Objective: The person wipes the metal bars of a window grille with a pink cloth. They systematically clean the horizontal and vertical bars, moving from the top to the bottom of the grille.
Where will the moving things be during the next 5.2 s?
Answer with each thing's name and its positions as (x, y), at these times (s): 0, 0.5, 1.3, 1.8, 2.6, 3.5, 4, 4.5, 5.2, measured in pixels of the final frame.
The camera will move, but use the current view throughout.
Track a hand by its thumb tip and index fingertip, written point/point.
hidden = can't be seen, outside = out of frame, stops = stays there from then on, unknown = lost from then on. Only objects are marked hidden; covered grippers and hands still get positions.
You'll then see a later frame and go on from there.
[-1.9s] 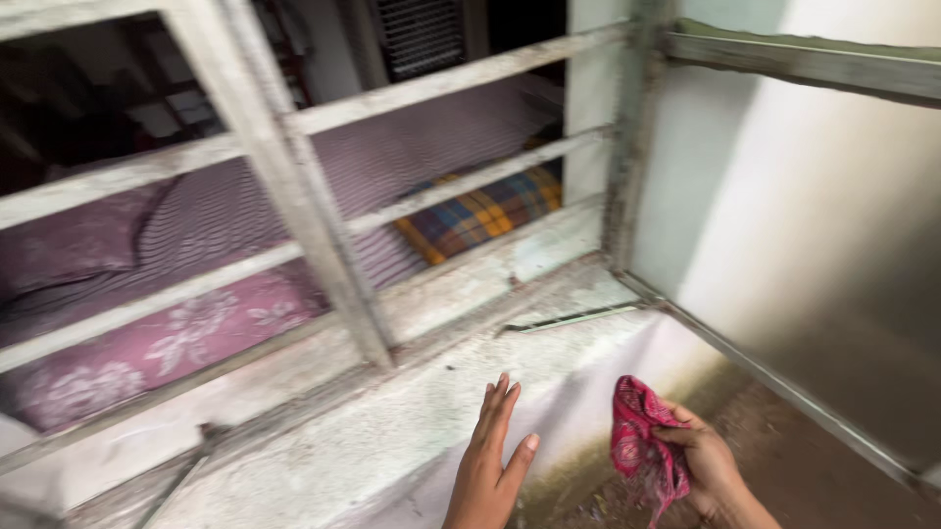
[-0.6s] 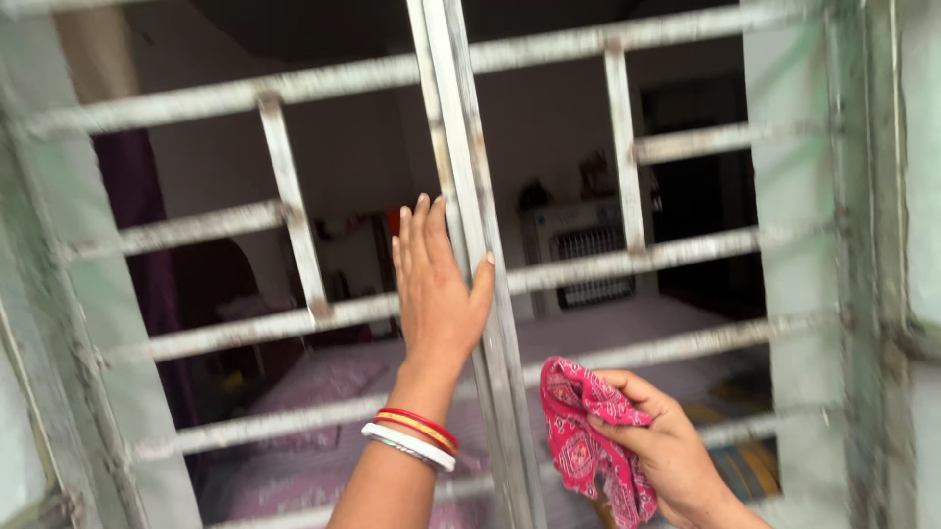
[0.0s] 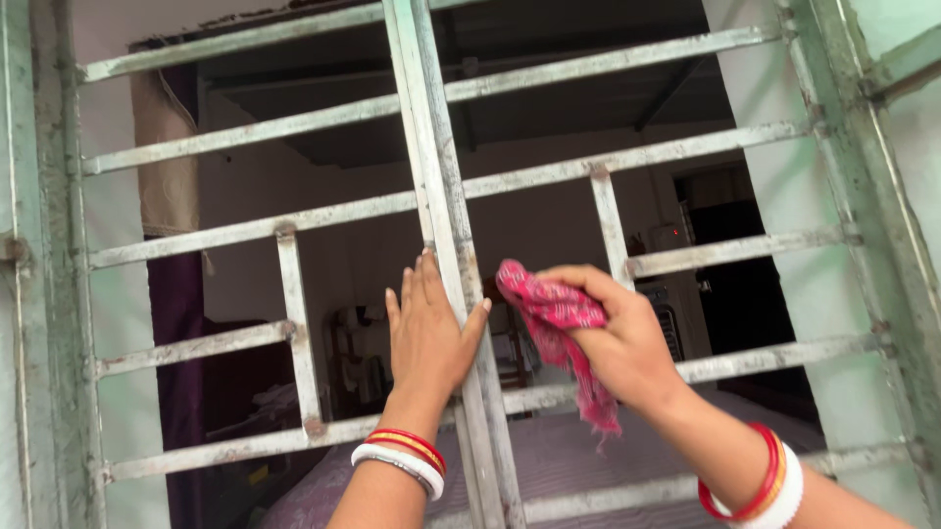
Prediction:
pink patterned cloth: (559, 323) (494, 105) (508, 154) (375, 126) (504, 52) (465, 80) (471, 83) (469, 100) (555, 79)
left hand: (488, 300)/(423, 248) (474, 313)/(419, 264) (470, 305)/(437, 317) (471, 309)/(442, 324) (473, 311)/(445, 324) (462, 311)/(437, 321) (457, 311)/(431, 320) (441, 215)/(415, 233) (484, 179)/(456, 128)
right hand: (567, 321)/(540, 282) (509, 108)/(497, 74) (534, 161)/(507, 142) (408, 135)/(378, 112) (518, 60)/(505, 57) (493, 99)/(473, 78) (497, 104)/(470, 83) (500, 121)/(472, 93) (586, 94)/(555, 64)

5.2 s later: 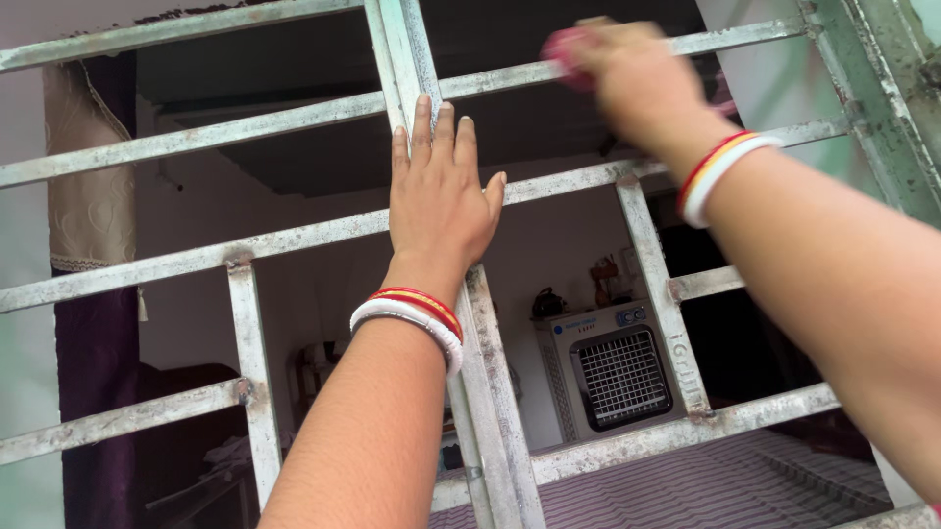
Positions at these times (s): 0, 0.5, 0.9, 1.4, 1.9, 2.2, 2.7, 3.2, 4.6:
pink patterned cloth: (570, 56) (529, 74) (573, 59) (605, 49) (614, 29) (520, 72) (536, 60) (602, 42) (656, 72)
left hand: (502, 175)/(463, 116) (498, 171)/(454, 113) (491, 169)/(448, 115) (456, 180)/(452, 118) (455, 188)/(451, 128) (461, 192)/(448, 134) (489, 216)/(448, 155) (486, 233)/(446, 166) (460, 245)/(442, 173)
right hand: (607, 71)/(570, 38) (576, 78)/(534, 43) (589, 100)/(579, 48) (618, 90)/(602, 36) (630, 66)/(613, 21) (543, 112)/(515, 79) (561, 102)/(532, 66) (617, 82)/(591, 36) (686, 36)/(676, 16)

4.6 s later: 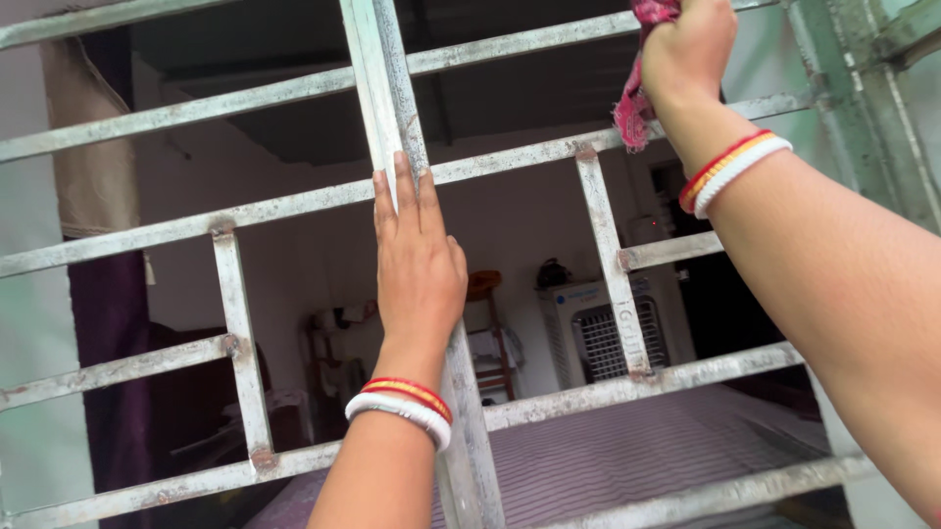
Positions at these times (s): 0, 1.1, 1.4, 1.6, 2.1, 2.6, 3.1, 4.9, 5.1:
pink patterned cloth: (643, 62) hidden hidden (672, 24) (651, 16) outside outside (691, 7) (610, 42)
left hand: (436, 236)/(418, 168) (447, 231)/(424, 161) (445, 231)/(422, 160) (446, 235)/(422, 163) (556, 168)/(536, 105) (599, 157)/(562, 99) (606, 157)/(560, 114) (610, 151)/(569, 117) (613, 150)/(570, 116)

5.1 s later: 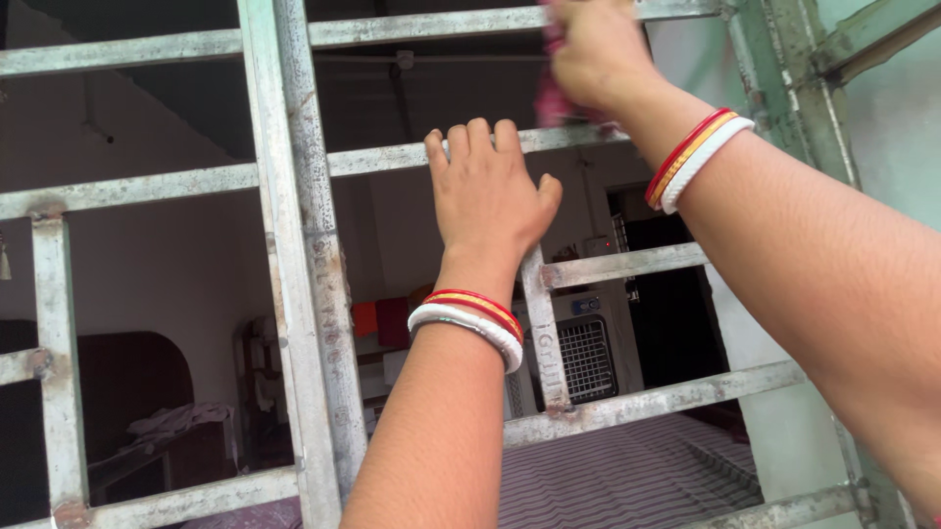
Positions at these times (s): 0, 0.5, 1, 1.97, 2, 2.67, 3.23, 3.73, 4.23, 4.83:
pink patterned cloth: (553, 62) (588, 30) (589, 34) (461, 64) (455, 65) (435, 74) (477, 76) (474, 55) (509, 48) (356, 92)
left hand: (548, 178)/(504, 137) (548, 182)/(501, 144) (545, 187)/(504, 143) (543, 193)/(502, 146) (543, 193)/(501, 147) (539, 188)/(499, 135) (533, 216)/(502, 131) (424, 246)/(391, 167) (386, 228)/(373, 167) (376, 231)/(328, 156)
right hand: (573, 57)/(561, 35) (598, 42)/outside (607, 44)/(597, 12) (494, 79)/(462, 37) (484, 78)/(448, 41) (482, 66)/(440, 35) (509, 75)/(496, 58) (498, 74)/(493, 48) (531, 62)/(533, 49) (385, 52)/(357, 60)

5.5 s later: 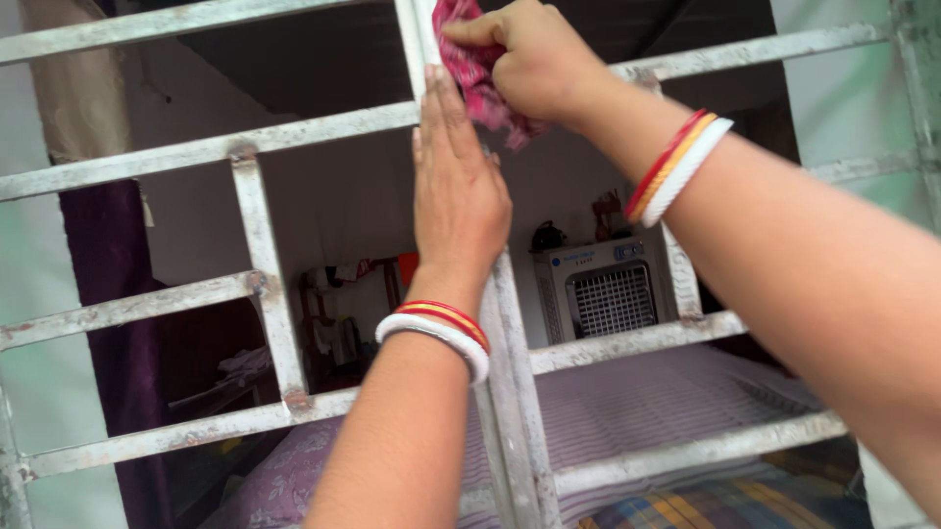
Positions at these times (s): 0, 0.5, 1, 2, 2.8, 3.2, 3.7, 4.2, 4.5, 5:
pink patterned cloth: (470, 68) (472, 73) (406, 74) (466, 18) (497, 88) (482, 48) (477, 37) (479, 102) (462, 50) (481, 81)
left hand: (491, 154)/(439, 72) (469, 81)/(431, 8) outside (414, 66)/outside (453, 90)/(476, 69) (452, 79)/(470, 48) (453, 80)/(474, 30) (440, 137)/(460, 117) (441, 106)/(462, 36) (444, 140)/(469, 81)
right hand: (496, 62)/(445, 25) (489, 76)/(461, 32) (505, 129)/(524, 73) (509, 138)/(524, 70) (516, 138)/(526, 65) (536, 140)/(525, 67) (542, 139)/(524, 68) stops

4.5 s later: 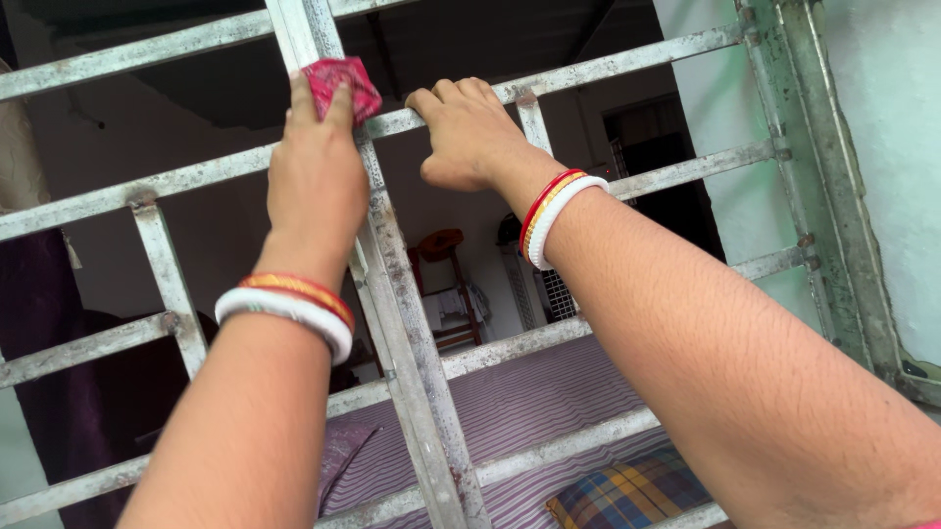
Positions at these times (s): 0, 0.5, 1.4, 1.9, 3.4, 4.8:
pink patterned cloth: (341, 90) (360, 119) (352, 135) (360, 185) (360, 210) (372, 240)
left hand: (329, 144)/(340, 77) (332, 178)/(348, 119) (340, 144)/(335, 104) (322, 211)/(344, 174) (339, 228)/(356, 197) (447, 330)/(357, 259)
right hand: (440, 163)/(415, 99) (443, 164)/(418, 103) (367, 152)/(340, 98) (410, 190)/(384, 171) (390, 219)/(361, 183) (400, 230)/(373, 189)

